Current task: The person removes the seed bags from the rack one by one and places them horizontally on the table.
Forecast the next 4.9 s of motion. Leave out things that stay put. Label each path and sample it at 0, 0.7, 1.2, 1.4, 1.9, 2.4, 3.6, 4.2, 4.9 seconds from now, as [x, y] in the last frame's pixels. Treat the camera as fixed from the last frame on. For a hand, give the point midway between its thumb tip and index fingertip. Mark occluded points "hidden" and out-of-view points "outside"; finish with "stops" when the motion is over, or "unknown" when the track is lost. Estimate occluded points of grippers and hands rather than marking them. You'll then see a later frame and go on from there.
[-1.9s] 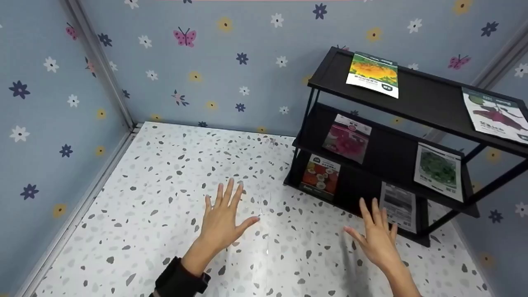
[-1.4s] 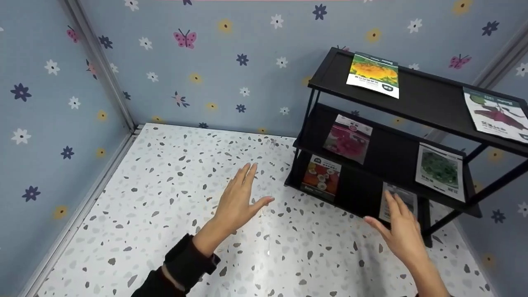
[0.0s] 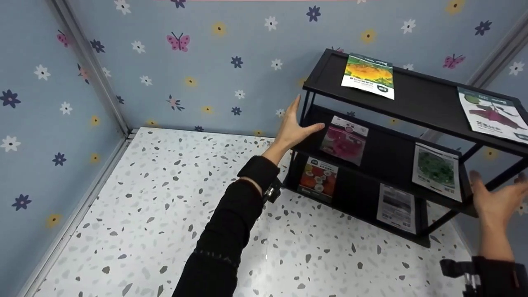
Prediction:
black three-tier rack: [392, 153] [392, 153] [389, 154] [387, 154] [373, 154] [375, 154] [377, 157] stops
left hand: [304, 105] [306, 97] [300, 98] [297, 99] [280, 104] [280, 104] [281, 106] [280, 106] [277, 124]
right hand: [498, 169] [489, 168] [489, 169] [490, 172] [476, 170] [474, 170] [475, 172] [474, 171] [466, 184]

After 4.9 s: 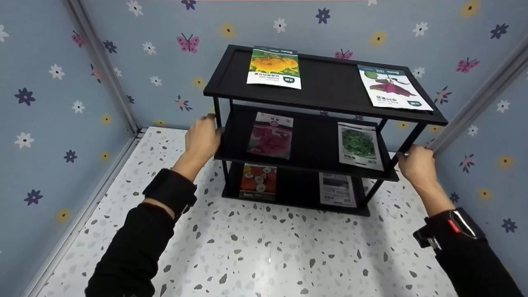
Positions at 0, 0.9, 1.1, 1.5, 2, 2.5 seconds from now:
left hand: [216, 120] [261, 112] [262, 92] [257, 69] [257, 58] [248, 64]
right hand: [395, 150] [317, 121] [306, 95] [294, 70] [296, 60] [297, 68]

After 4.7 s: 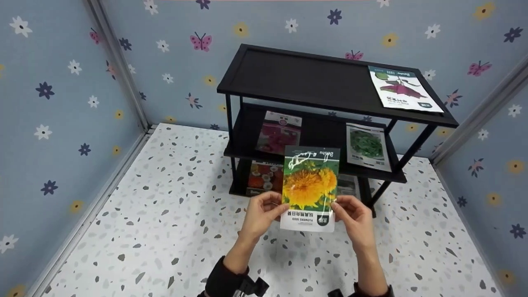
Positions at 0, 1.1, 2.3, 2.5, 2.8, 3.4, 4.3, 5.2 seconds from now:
yellow sunflower seed bag: [309, 189] [305, 212] [310, 213] [311, 218] [303, 225] [304, 213] [290, 207] [295, 220]
left hand: [281, 199] [280, 218] [287, 227] [283, 231] [274, 231] [267, 212] [286, 222] [276, 225]
right hand: [327, 199] [319, 223] [327, 216] [336, 211] [336, 215] [333, 219] [316, 222] [318, 227]

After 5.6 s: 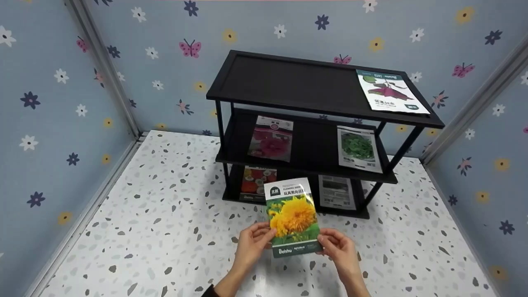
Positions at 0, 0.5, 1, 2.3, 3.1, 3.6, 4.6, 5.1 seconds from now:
yellow sunflower seed bag: [293, 217] [293, 218] [267, 221] [188, 226] stops
left hand: [268, 223] [265, 230] [242, 234] [158, 241] [205, 225] [264, 190] [372, 100] [376, 78]
right hand: [313, 230] [307, 236] [306, 238] [328, 247] [333, 237] [357, 202] [408, 95] [407, 90]

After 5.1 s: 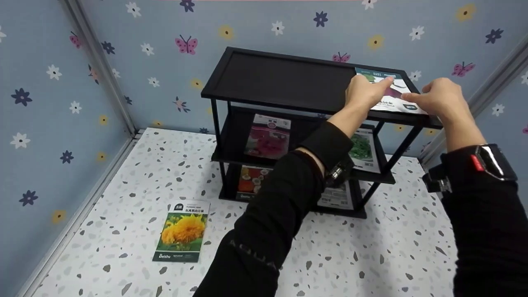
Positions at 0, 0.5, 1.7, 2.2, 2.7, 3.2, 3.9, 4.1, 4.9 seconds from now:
white seed bag with purple leaves: [389, 91] [391, 93] [378, 89] [351, 128] [317, 182] [297, 212] [287, 228] [290, 222] [291, 215]
left hand: [374, 77] [371, 80] [344, 98] [312, 150] [281, 203] [266, 229] [258, 244] [261, 237] [274, 239]

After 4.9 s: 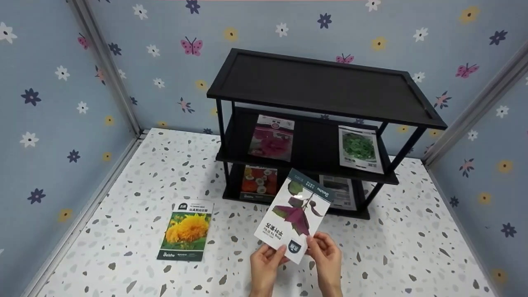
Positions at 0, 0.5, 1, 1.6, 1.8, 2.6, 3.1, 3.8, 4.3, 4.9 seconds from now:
white seed bag with purple leaves: [295, 215] [296, 226] [291, 233] [290, 211] [286, 211] [289, 227] [291, 224] [293, 219] [286, 223] [259, 230]
left hand: [278, 239] [269, 241] [260, 238] [278, 225] [279, 225] [272, 232] [271, 227] [268, 233] [260, 235] [235, 240]
right hand: [305, 231] [325, 219] [321, 228] [316, 226] [310, 228] [313, 229] [313, 230] [309, 236] [303, 242] [274, 244]

